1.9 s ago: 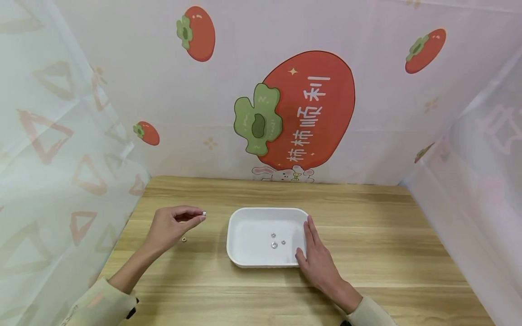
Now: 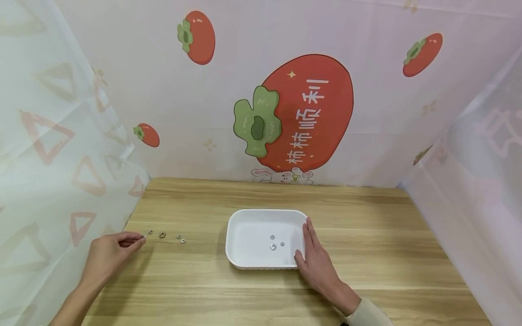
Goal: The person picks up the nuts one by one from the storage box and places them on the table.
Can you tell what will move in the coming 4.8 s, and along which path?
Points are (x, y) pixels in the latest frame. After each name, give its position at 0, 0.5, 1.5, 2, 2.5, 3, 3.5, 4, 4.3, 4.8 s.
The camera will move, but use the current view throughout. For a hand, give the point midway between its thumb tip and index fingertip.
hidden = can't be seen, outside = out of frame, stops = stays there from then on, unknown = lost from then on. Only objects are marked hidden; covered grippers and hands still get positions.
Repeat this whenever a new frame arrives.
small silver hex nut: (144, 238) (144, 240) (148, 248) stops
left hand: (137, 242) (137, 243) (140, 251) (138, 253) (137, 252) (142, 238) (180, 219) (213, 214) (230, 215) (261, 219)

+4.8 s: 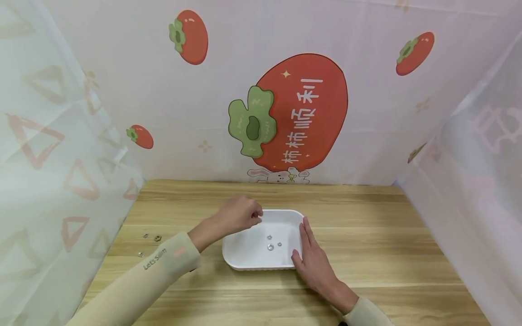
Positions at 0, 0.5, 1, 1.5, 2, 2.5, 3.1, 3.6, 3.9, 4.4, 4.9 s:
small silver hex nut: (269, 237) (269, 237) (269, 237) (269, 237) (270, 237) (269, 238) (270, 234) (268, 230) (265, 228) (260, 223) (248, 220)
left hand: (257, 220) (267, 228) (264, 233) (264, 236) (265, 234) (264, 233) (264, 234) (263, 232) (261, 232) (256, 227) (243, 224)

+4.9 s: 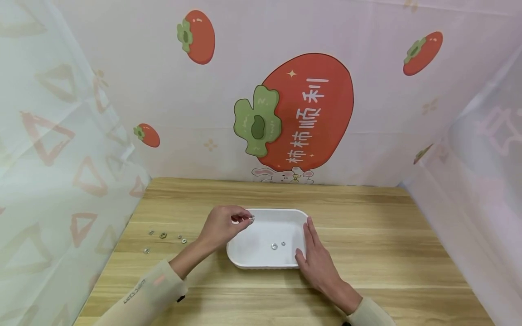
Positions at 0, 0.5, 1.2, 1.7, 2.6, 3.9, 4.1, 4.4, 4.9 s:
small silver hex nut: (252, 218) (233, 216) (204, 217) (185, 221) (164, 235) (161, 254) stops
left hand: (247, 222) (229, 220) (199, 221) (180, 225) (158, 240) (153, 257) (153, 257) (153, 257) (154, 250)

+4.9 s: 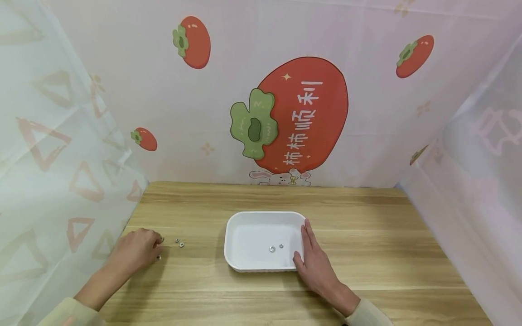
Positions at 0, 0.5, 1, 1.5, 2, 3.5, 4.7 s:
left hand: (152, 253) (179, 233) (204, 224) (230, 223) (250, 228) (266, 248) (267, 249)

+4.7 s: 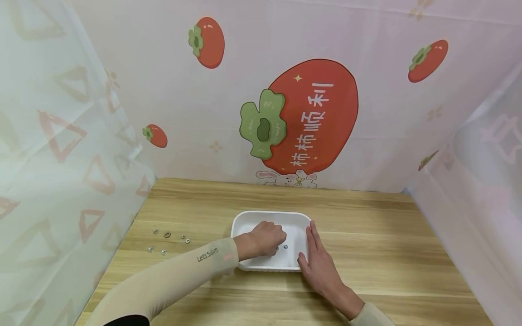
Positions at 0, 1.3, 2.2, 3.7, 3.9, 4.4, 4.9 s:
large silver hex nut: (277, 248) (275, 237) (264, 229) (223, 232) (216, 231) (198, 233) (185, 235)
left hand: (272, 248) (271, 241) (261, 235) (219, 235) (212, 235) (195, 237) (180, 238)

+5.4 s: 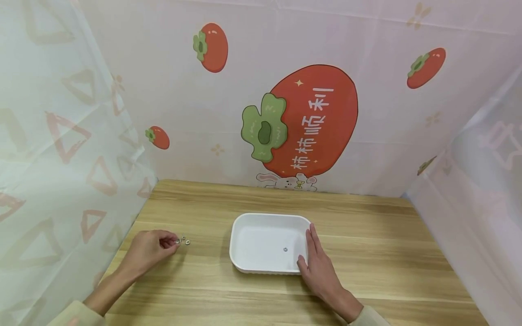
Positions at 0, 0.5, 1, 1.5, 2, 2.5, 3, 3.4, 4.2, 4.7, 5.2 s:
large silver hex nut: (177, 242) (178, 249) (179, 254) (178, 256) (179, 256) (179, 257) (179, 257) hidden hidden hidden hidden
left hand: (172, 247) (172, 254) (173, 257) (172, 261) (171, 261) (167, 249) (196, 236) (218, 229) (252, 229) (272, 235) (279, 242)

